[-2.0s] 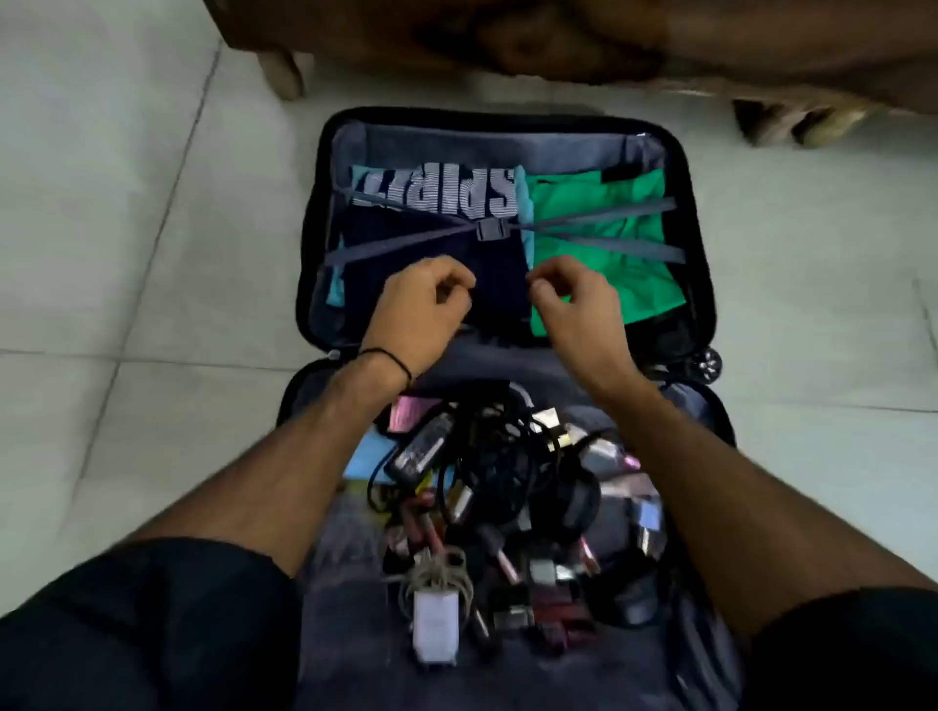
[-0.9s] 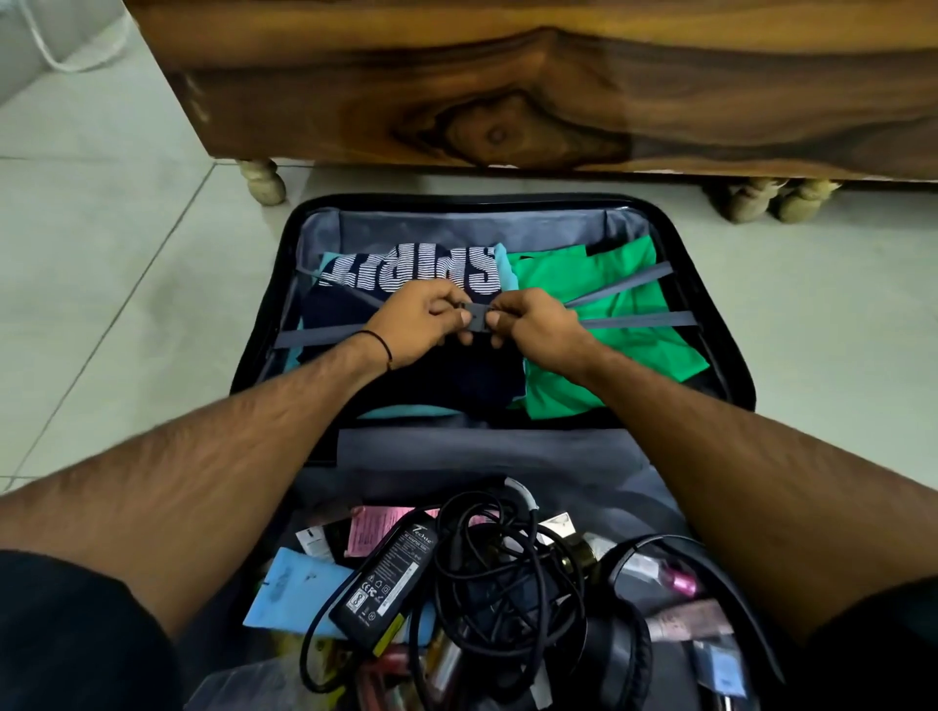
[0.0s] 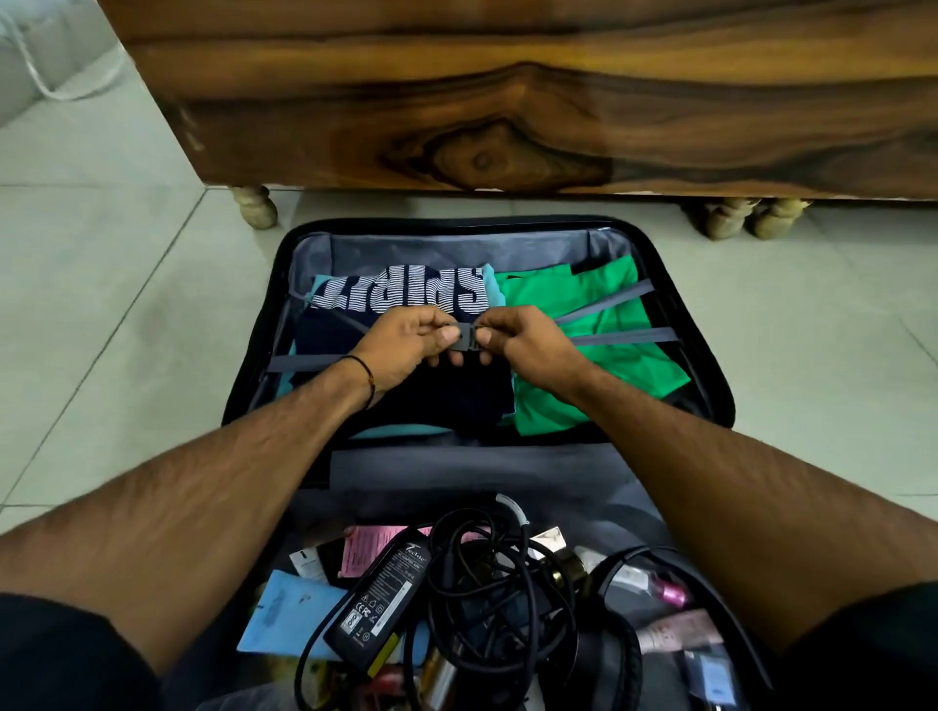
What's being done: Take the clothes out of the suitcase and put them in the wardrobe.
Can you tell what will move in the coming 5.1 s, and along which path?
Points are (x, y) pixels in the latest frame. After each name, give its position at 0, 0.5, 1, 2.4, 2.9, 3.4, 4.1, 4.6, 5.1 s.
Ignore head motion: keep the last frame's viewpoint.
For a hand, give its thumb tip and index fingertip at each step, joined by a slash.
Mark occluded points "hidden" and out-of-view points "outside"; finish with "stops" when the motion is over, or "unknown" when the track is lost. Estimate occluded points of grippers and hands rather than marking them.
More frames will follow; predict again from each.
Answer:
folded navy and teal shirts: (403, 349) (403, 349) (414, 348) (405, 357) (441, 292) outside hidden hidden hidden
grey suitcase strap with buckle: (340, 344) (293, 346) (278, 359) hidden hidden hidden hidden hidden hidden
grey suitcase strap with buckle: (598, 324) (648, 311) (620, 326) (620, 326) hidden hidden hidden hidden hidden
left hand: (454, 333)/(462, 339) (379, 320)/(363, 330) (368, 349)/(364, 328) (374, 337)/(364, 338) (361, 247)/(369, 234) unknown
right hand: (476, 337)/(467, 350) (574, 326)/(584, 308) (475, 344)/(503, 329) (446, 346)/(449, 324) (510, 277)/(500, 242) unknown

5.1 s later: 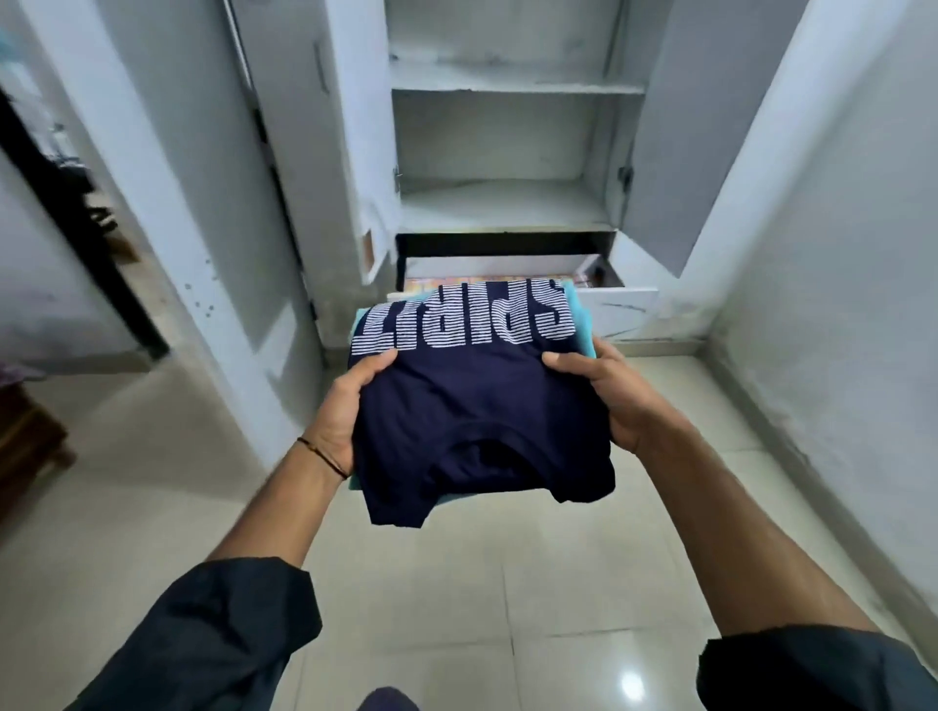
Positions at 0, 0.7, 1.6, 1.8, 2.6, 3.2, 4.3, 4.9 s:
folded navy and teal shirts: (478, 396) (519, 157) (468, 43) (451, 46) (452, 65) (452, 55) (455, 56) hidden
left hand: (399, 356)/(423, 355) (476, 160)/(482, 166) (433, 24)/(424, 33) (411, 30)/(394, 17) (426, 42)/(419, 45) (436, 52)/(425, 50) (347, 255)/(356, 255) outside
right hand: (543, 364)/(536, 340) (556, 168)/(554, 161) (496, 27)/(489, 29) (479, 30)/(477, 37) (455, 48)/(456, 51) (448, 55)/(453, 56) (389, 220)/(381, 233) outside

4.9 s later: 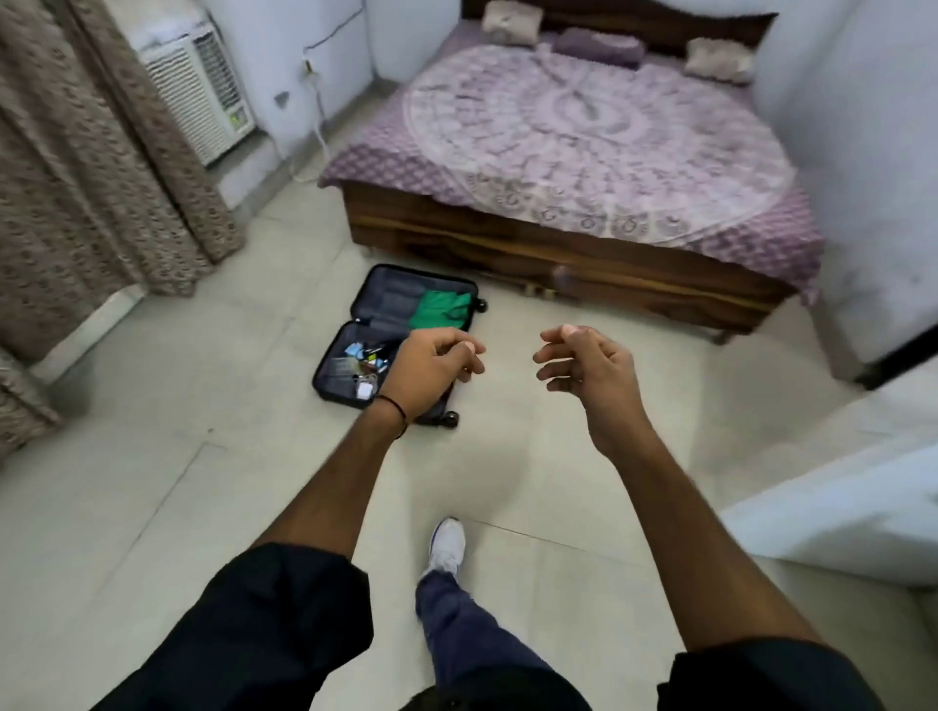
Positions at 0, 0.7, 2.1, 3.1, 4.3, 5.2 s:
folded green and black clothes: (441, 311) (441, 311) (444, 310) (433, 298) (340, 192) (542, 258)
left hand: (464, 349)/(479, 356) (363, 204)/(373, 207) (435, 312)/(415, 312) (431, 294)/(429, 294) (318, 169)/(326, 179) (528, 201)/(548, 203)
right hand: (565, 334)/(542, 344) (416, 195)/(408, 203) (454, 314)/(465, 307) (448, 297)/(462, 299) (356, 172)/(360, 184) (560, 263)/(592, 260)

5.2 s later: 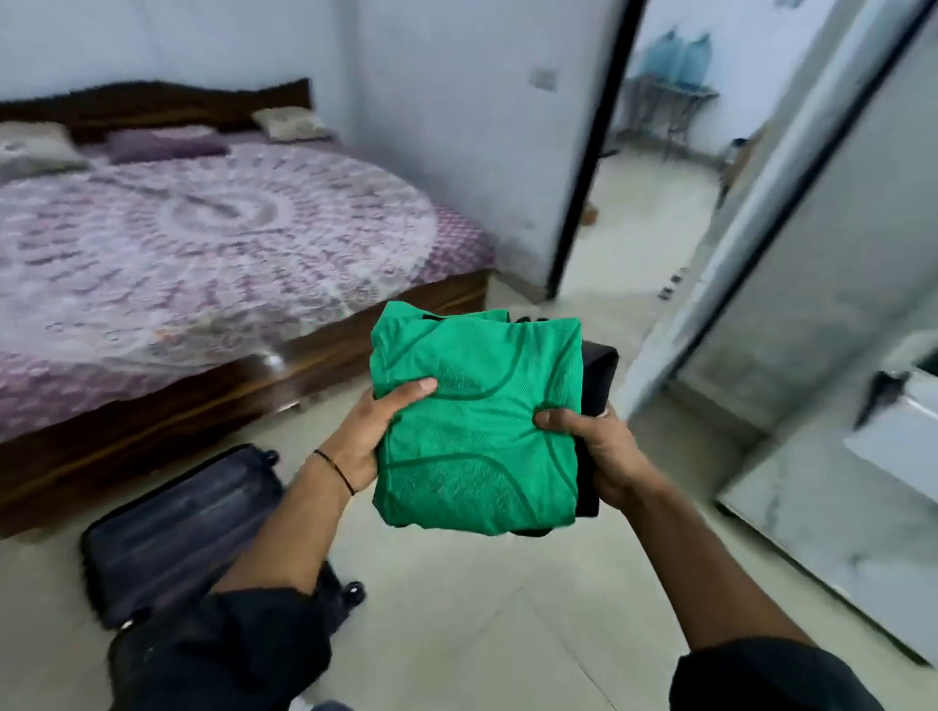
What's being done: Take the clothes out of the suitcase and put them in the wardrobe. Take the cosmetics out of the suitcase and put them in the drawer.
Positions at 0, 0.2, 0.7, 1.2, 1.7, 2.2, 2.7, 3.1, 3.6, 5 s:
folded green and black clothes: (484, 422) (763, 419) outside outside outside outside outside outside outside outside
left hand: (440, 386)/(444, 370) (643, 376)/(646, 365) outside outside outside outside outside outside outside outside
right hand: (534, 424)/(530, 392) (751, 435)/(737, 406) outside outside outside outside outside outside outside outside

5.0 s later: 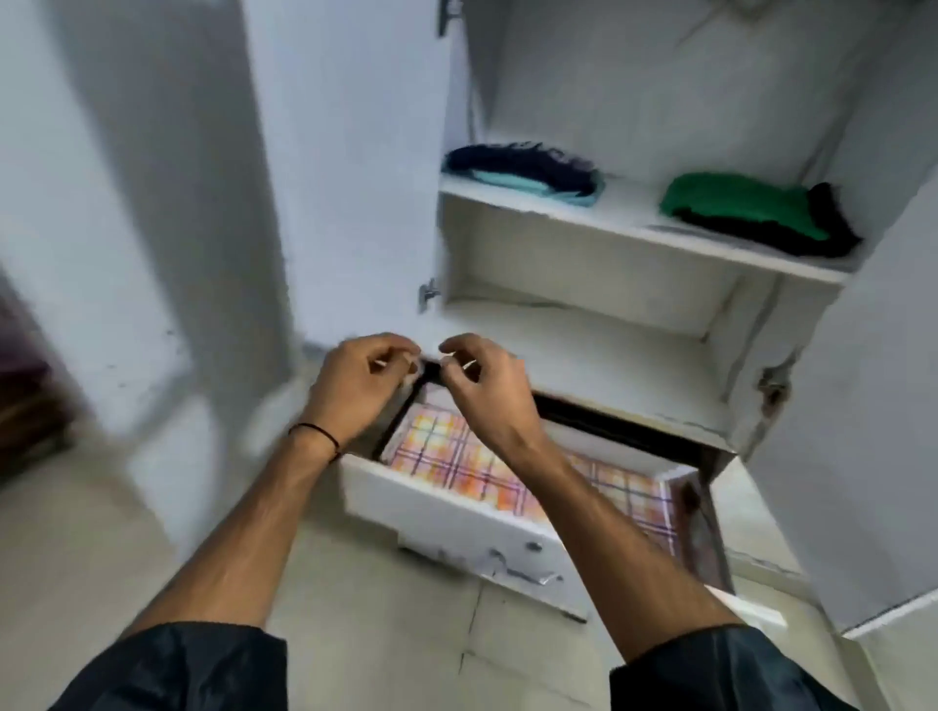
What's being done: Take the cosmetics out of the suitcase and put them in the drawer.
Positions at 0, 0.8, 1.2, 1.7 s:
right hand: (446, 363)/(439, 354) outside unknown

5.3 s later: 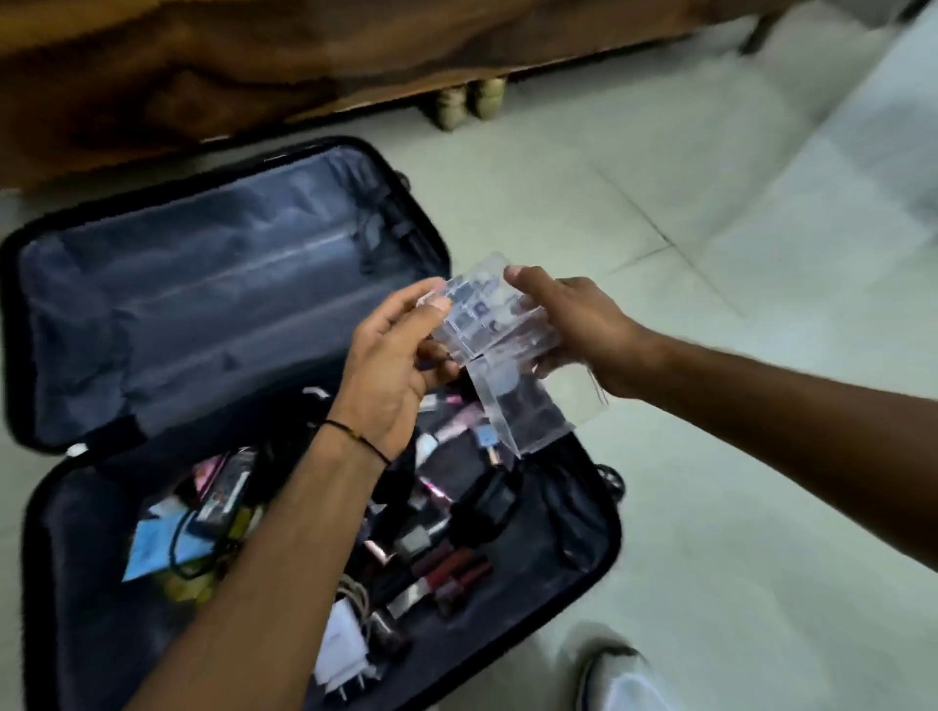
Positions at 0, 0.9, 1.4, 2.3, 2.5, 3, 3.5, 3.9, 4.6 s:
clear plastic organizer box: (506, 349) (629, 395) (621, 389) (607, 394) stops
white charger with coiled cable: (340, 639) (340, 639) (340, 639) (340, 639) (337, 643) outside outside stops
black laptop charger with cable: (242, 484) (242, 484) (242, 484) (242, 484) (242, 484) (242, 484) (276, 473) (276, 471) (264, 477)
left hand: (447, 307)/(452, 288) (522, 402)/(532, 382) (522, 402)/(525, 380) (345, 595)/(351, 594) (324, 646)/(360, 601) (301, 684)/(322, 664) (328, 609)/(336, 556) (283, 629)/(325, 559) (257, 681)/(278, 647)
right hand: (510, 267)/(506, 319) (638, 349)/(646, 375) (648, 344)/(651, 369) (388, 557)/(385, 560) (411, 558)/(399, 555) (396, 584)/(410, 568) (437, 596)/(445, 564) (406, 574)/(398, 557) (337, 553)/(316, 530)

